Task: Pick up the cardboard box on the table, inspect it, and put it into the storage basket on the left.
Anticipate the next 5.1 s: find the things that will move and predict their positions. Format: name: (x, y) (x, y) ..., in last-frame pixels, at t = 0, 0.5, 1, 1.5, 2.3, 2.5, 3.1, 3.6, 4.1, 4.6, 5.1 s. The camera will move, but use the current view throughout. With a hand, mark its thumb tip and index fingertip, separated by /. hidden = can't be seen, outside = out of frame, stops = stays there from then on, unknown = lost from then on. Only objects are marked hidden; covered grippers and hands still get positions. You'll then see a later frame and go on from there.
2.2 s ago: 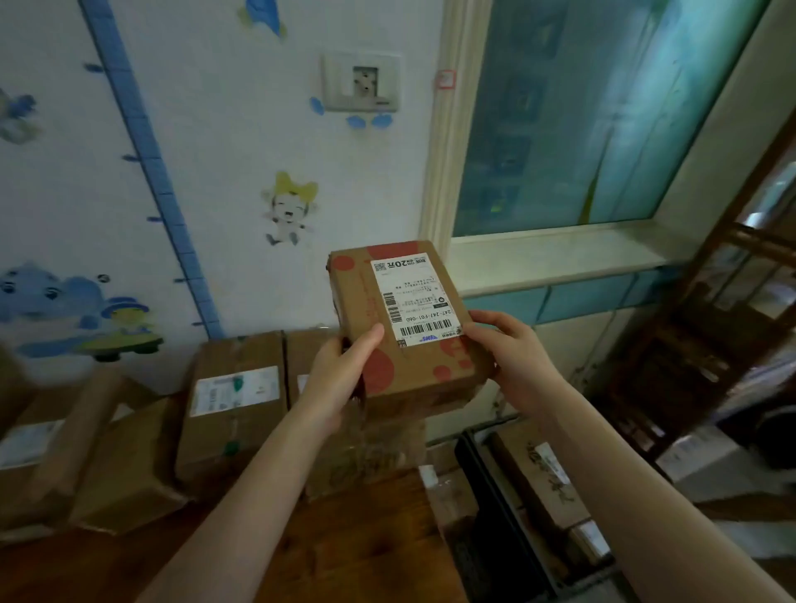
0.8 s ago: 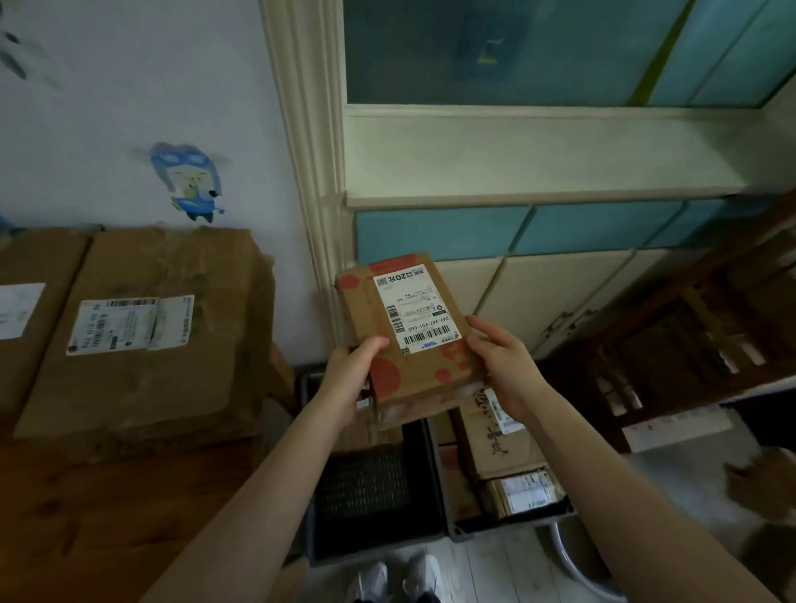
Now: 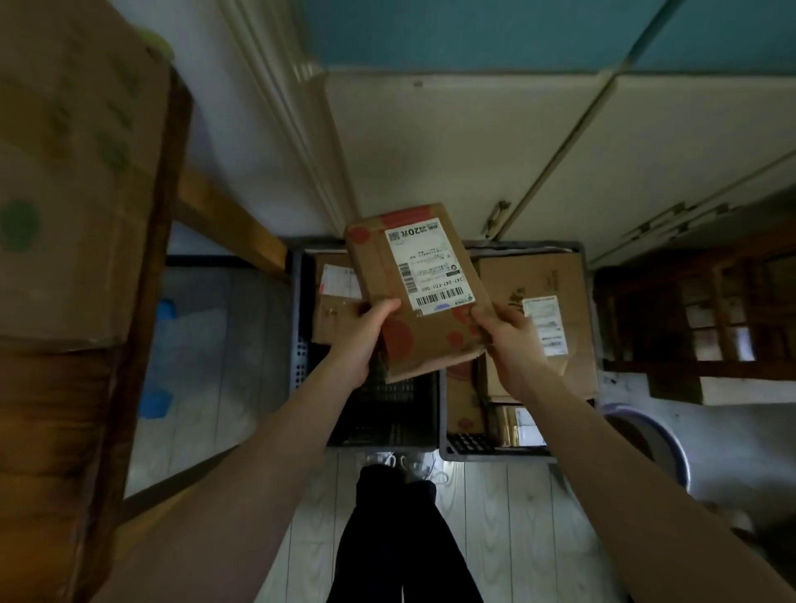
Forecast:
small cardboard box with red dots: (417, 291) (385, 308) (366, 317) (355, 283) (352, 272) (352, 271) (344, 287) stops
left hand: (401, 301)/(394, 299) (376, 319)/(371, 317) (340, 301)/(310, 312) (309, 296)/(309, 294) (311, 291)/(315, 285) (312, 292)/(317, 287) unknown
right hand: (472, 310)/(474, 305) (424, 317)/(427, 325) (410, 309)/(416, 313) (395, 293)/(395, 286) (395, 283)/(399, 275) (396, 282)/(397, 275) (399, 289)/(396, 299) (412, 283)/(411, 284) (118, 257)/(217, 228) unknown

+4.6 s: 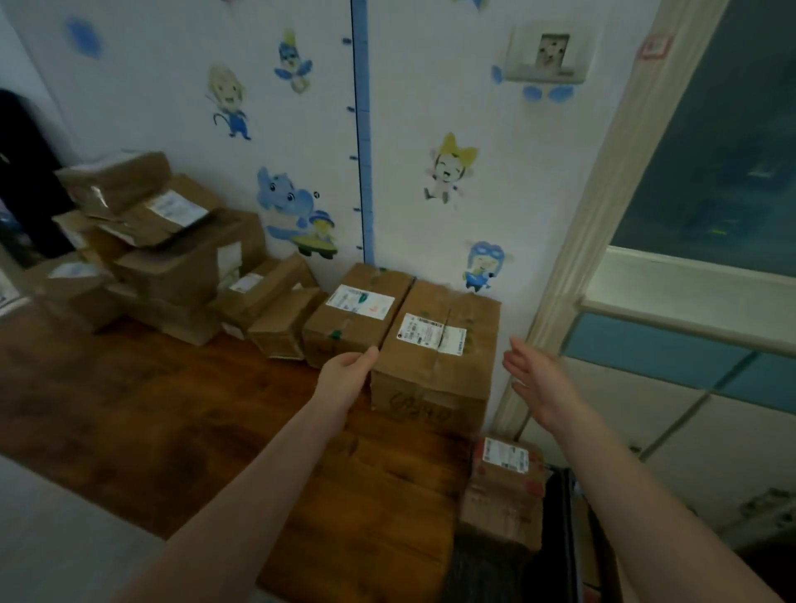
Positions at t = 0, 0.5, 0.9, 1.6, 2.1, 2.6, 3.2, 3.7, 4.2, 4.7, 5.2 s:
large dented taped cardboard box: (438, 354) (438, 354) (439, 353) (434, 391) (429, 411) (415, 345) (357, 312) (351, 318) (349, 316) (350, 315) (350, 279)
left hand: (373, 347)/(371, 353) (375, 344)/(375, 354) (383, 347)/(375, 358) (379, 384)/(370, 391) (374, 405)/(370, 401) (341, 343)/(346, 326) (300, 291)/(297, 277) (297, 268)/(287, 254) (291, 241)/(286, 229) (290, 222)/(286, 212) (290, 201)/(287, 187)
right hand: (506, 336)/(504, 341) (492, 339)/(505, 351) (484, 351)/(497, 364) (461, 409)/(472, 428) (432, 429)/(460, 449) (406, 358)/(440, 368) (353, 318)/(373, 320) (347, 305)/(375, 313) (356, 272)/(394, 281) (362, 243)/(403, 247) (368, 228)/(387, 239)

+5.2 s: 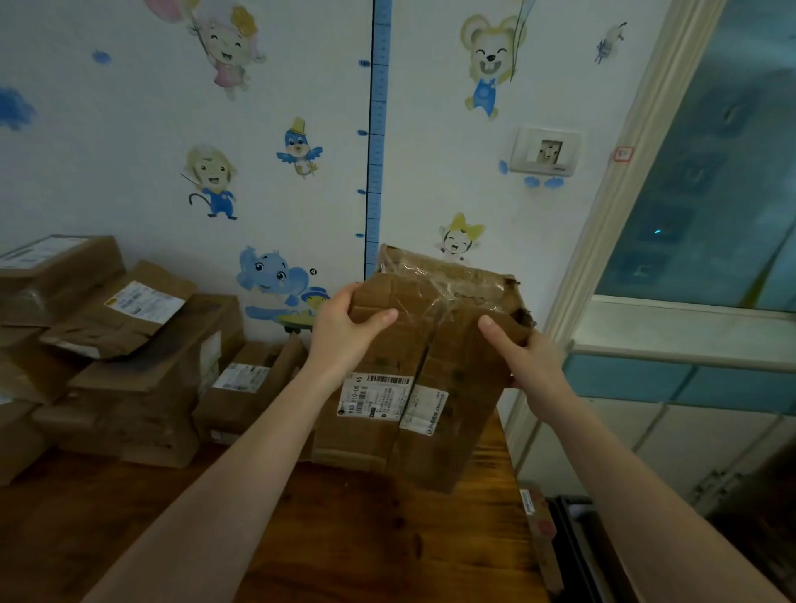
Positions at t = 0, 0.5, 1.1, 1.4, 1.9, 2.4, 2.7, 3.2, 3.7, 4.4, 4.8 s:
large dented taped cardboard box: (423, 367) (438, 338) (439, 344) (431, 348) (447, 339) (435, 333) (429, 334) (435, 326) (428, 329) (417, 348) (417, 368)
left hand: (395, 303)/(379, 286) (389, 293)/(368, 290) (377, 305)/(381, 307) (390, 305)/(383, 303) (404, 303)/(393, 298) (396, 280)/(379, 296) (393, 307)/(378, 311) (396, 329)/(367, 322) (396, 346)/(370, 336) (368, 315)/(358, 314) (365, 305)/(354, 301)
right hand: (479, 322)/(487, 328) (499, 291)/(492, 317) (488, 300)/(494, 318) (486, 313)/(495, 322) (494, 311)/(513, 307) (482, 318)/(515, 296) (485, 313)/(506, 293) (468, 346)/(478, 347) (463, 355)/(475, 349) (452, 339)/(465, 335) (456, 330)/(468, 329)

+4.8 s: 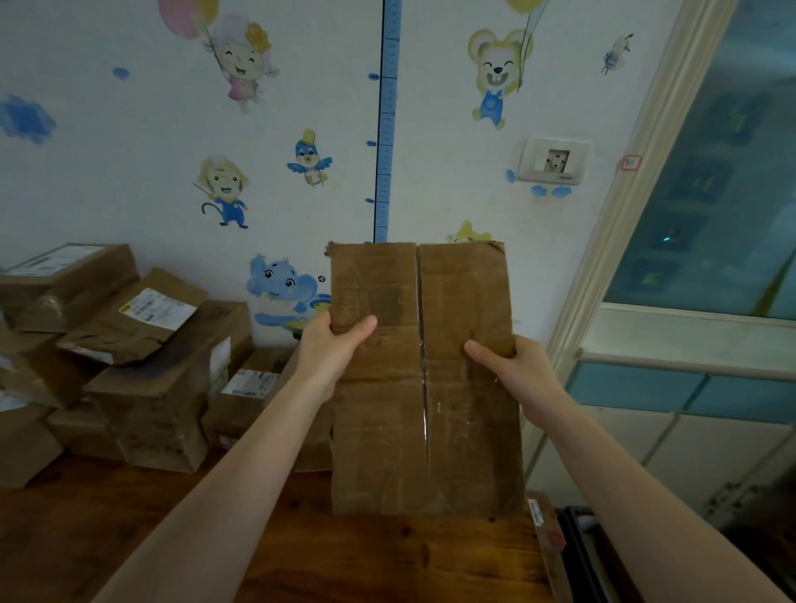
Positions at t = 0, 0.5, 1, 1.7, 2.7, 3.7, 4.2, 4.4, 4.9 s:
large dented taped cardboard box: (424, 377) (429, 362) (432, 331) (436, 308) (452, 341) (434, 311) (449, 296) (439, 309) (440, 328)
left hand: (373, 313)/(362, 309) (372, 299)/(368, 295) (361, 245)/(330, 269) (408, 302)/(374, 257) (436, 329)/(416, 282) (419, 324)/(414, 304) (412, 322)/(420, 314) (421, 311)/(412, 300) (422, 308)/(403, 292)
right hand: (464, 339)/(475, 338) (481, 314)/(491, 311) (552, 265)/(505, 294) (480, 353)/(508, 336) (449, 348)/(465, 323) (459, 335)/(459, 334) (453, 319)/(459, 313) (450, 333)/(453, 325) (447, 320)/(448, 312)

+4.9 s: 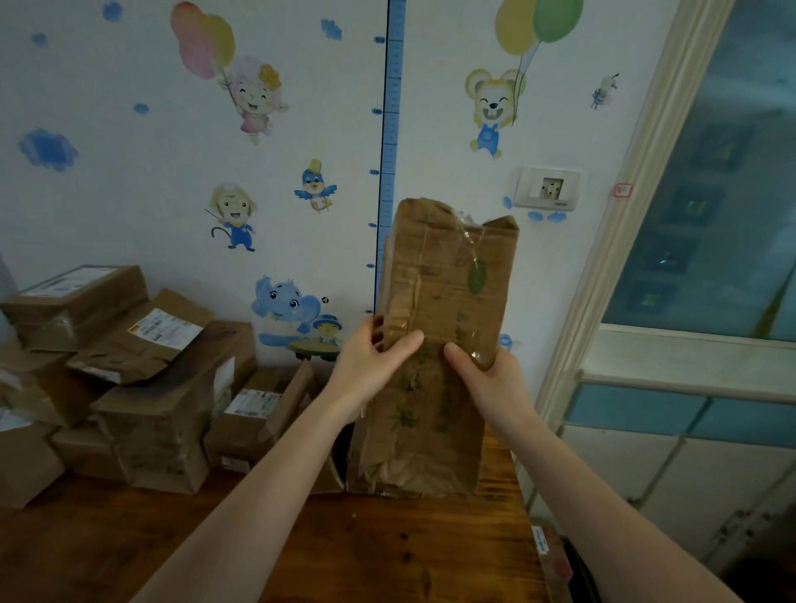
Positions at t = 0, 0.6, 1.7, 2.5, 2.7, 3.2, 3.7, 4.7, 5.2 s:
large dented taped cardboard box: (438, 348) (420, 381) (422, 358) (411, 344) (406, 335) (407, 351) (416, 369) (687, 504) (740, 577)
left hand: (421, 328)/(403, 313) (410, 316)/(394, 309) (402, 289)/(393, 308) (374, 321)/(381, 314) (367, 324)/(376, 314) (301, 275)/(338, 298) (354, 316)/(337, 338) (601, 451)/(586, 459) (653, 513)/(640, 519)
right hand: (445, 340)/(446, 333) (436, 342)/(438, 334) (441, 330)/(439, 333) (473, 302)/(440, 320) (456, 332)/(452, 360) (470, 380)/(475, 369) (464, 385)/(489, 362) (791, 544)/(777, 529) outside

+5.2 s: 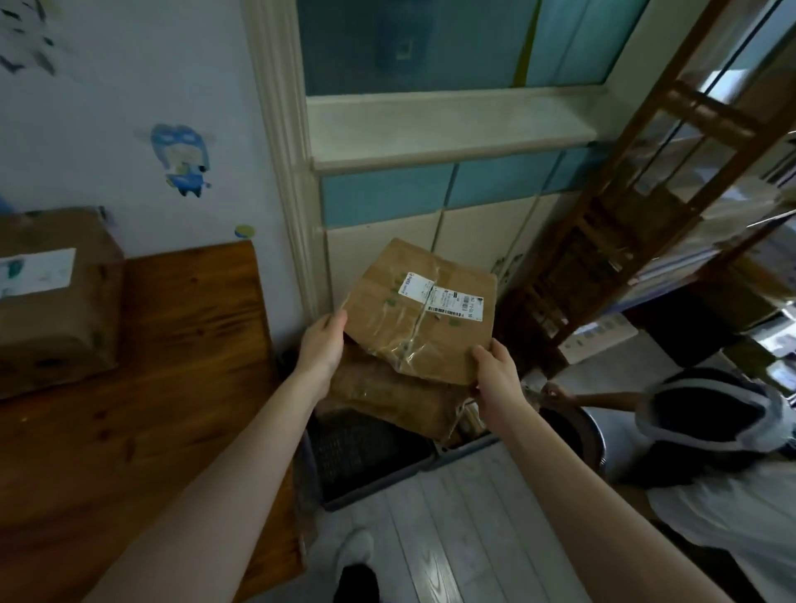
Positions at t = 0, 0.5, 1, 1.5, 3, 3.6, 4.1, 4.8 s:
large dented taped cardboard box: (413, 336) (406, 344) (391, 360) (380, 385) (373, 422) (370, 429) (369, 439) (368, 441)
left hand: (338, 307)/(342, 314) (348, 310)/(344, 327) (354, 348)/(311, 371) (350, 395)/(345, 398) (325, 423)/(313, 433) (322, 428)/(312, 436) (329, 457)/(312, 461) (327, 468)/(312, 465)
right hand: (474, 347)/(472, 332) (444, 352)/(443, 345) (421, 374)/(424, 367) (400, 412)/(415, 408) (425, 423)/(430, 430) (422, 434)/(425, 439) (423, 444)/(422, 448) (424, 447)/(422, 440)

